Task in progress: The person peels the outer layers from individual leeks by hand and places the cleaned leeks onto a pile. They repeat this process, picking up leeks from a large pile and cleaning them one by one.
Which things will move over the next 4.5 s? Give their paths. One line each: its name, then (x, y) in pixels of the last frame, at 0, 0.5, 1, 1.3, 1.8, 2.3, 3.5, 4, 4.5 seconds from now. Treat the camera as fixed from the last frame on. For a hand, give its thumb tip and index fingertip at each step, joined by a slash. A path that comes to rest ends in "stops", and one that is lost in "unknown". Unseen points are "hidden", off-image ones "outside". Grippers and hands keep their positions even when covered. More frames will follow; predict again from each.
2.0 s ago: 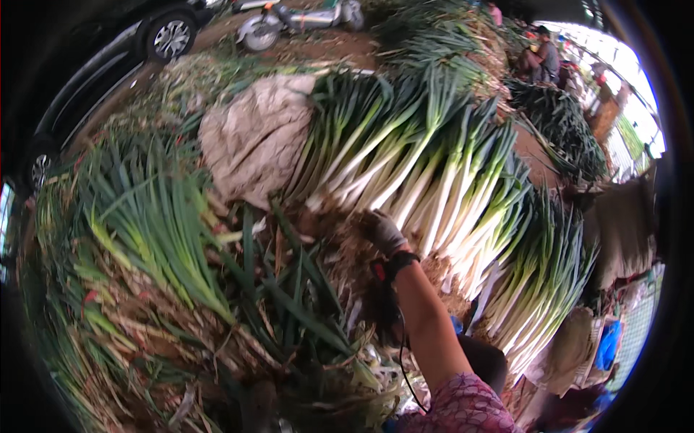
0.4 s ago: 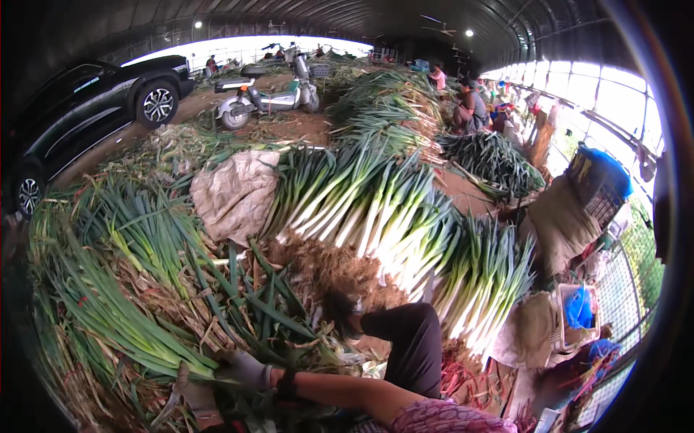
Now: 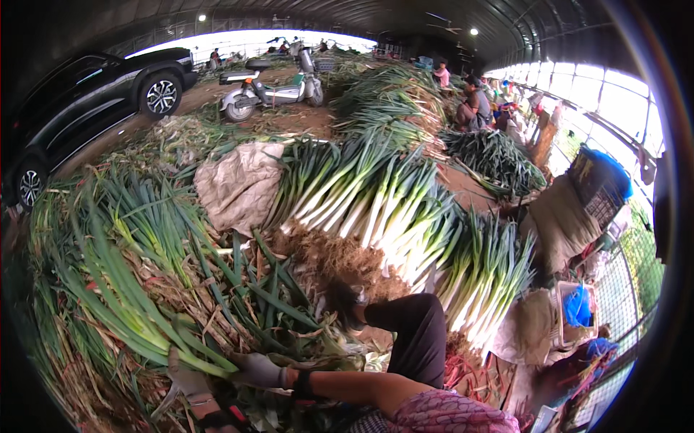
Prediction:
leek with slender pale stalk: (179, 349) (171, 364) (179, 334) (190, 333) (178, 340) (155, 360) (160, 369) (146, 372) (150, 363)
outer leek leaf and skin: hidden hidden hidden hidden hidden (250, 358) (302, 373) (287, 389) (275, 387)
left hand: (173, 347)/(181, 337) (165, 357)/(168, 350) (191, 345)/(185, 333) (198, 348)/(187, 336) (171, 348)/(167, 339) (141, 358)/(144, 352) (148, 362)/(149, 362) (136, 364)/(140, 363) (138, 354)/(141, 352)
right hand: (232, 377)/(229, 361) (257, 374)/(246, 347) (247, 367)/(246, 366) (218, 364)/(213, 341) (203, 351)/(199, 335) (305, 380)/(302, 369) (292, 368)/(289, 353) (310, 391)/(307, 386) (283, 372)/(282, 369)

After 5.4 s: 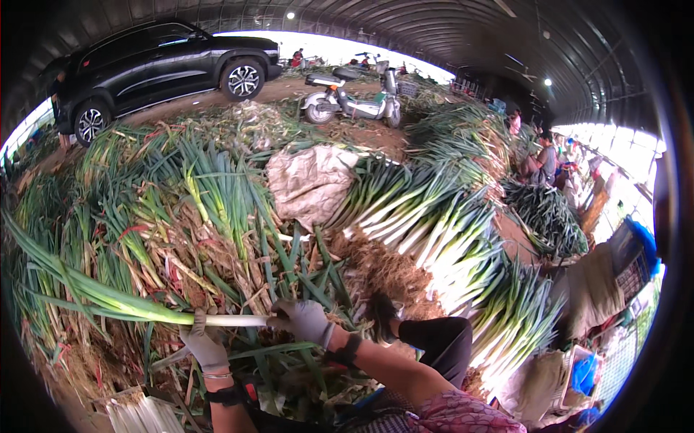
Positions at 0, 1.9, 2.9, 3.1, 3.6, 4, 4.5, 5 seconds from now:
leek with slender pale stalk: (190, 319) (214, 320) (415, 213) stops
thick leek with dry brown skin: (247, 251) (247, 251) (247, 251) (247, 251) (253, 251) (245, 237) (294, 246) (292, 272)
left hand: (197, 310)/(192, 309) (210, 309)/(207, 308) (293, 329)/(292, 325) (303, 334)/(301, 324) (288, 342)/(283, 331) (287, 337)/(282, 325) (283, 288)/(290, 286) (229, 263)/(240, 254)
right hand: (273, 317)/(276, 311) (330, 324)/(324, 306) (353, 265)/(350, 262) (315, 286)/(311, 284) (269, 319)/(279, 309) (293, 305)/(287, 303) (405, 332)/(402, 323) (414, 335)/(400, 316)

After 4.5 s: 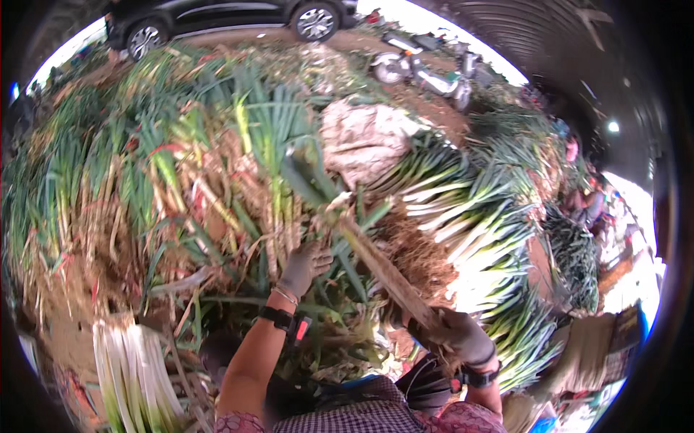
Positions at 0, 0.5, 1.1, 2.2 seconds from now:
thick leek with dry brown skin: (345, 222) (314, 241) (227, 264) (266, 284)
left hand: (310, 247)/(319, 247) (260, 210)/(275, 203) (211, 250)/(221, 241) (260, 280)/(268, 273)
right hand: (422, 336)/(421, 324) (428, 339)/(421, 313) (285, 290)/(283, 287) (311, 299)/(304, 298)

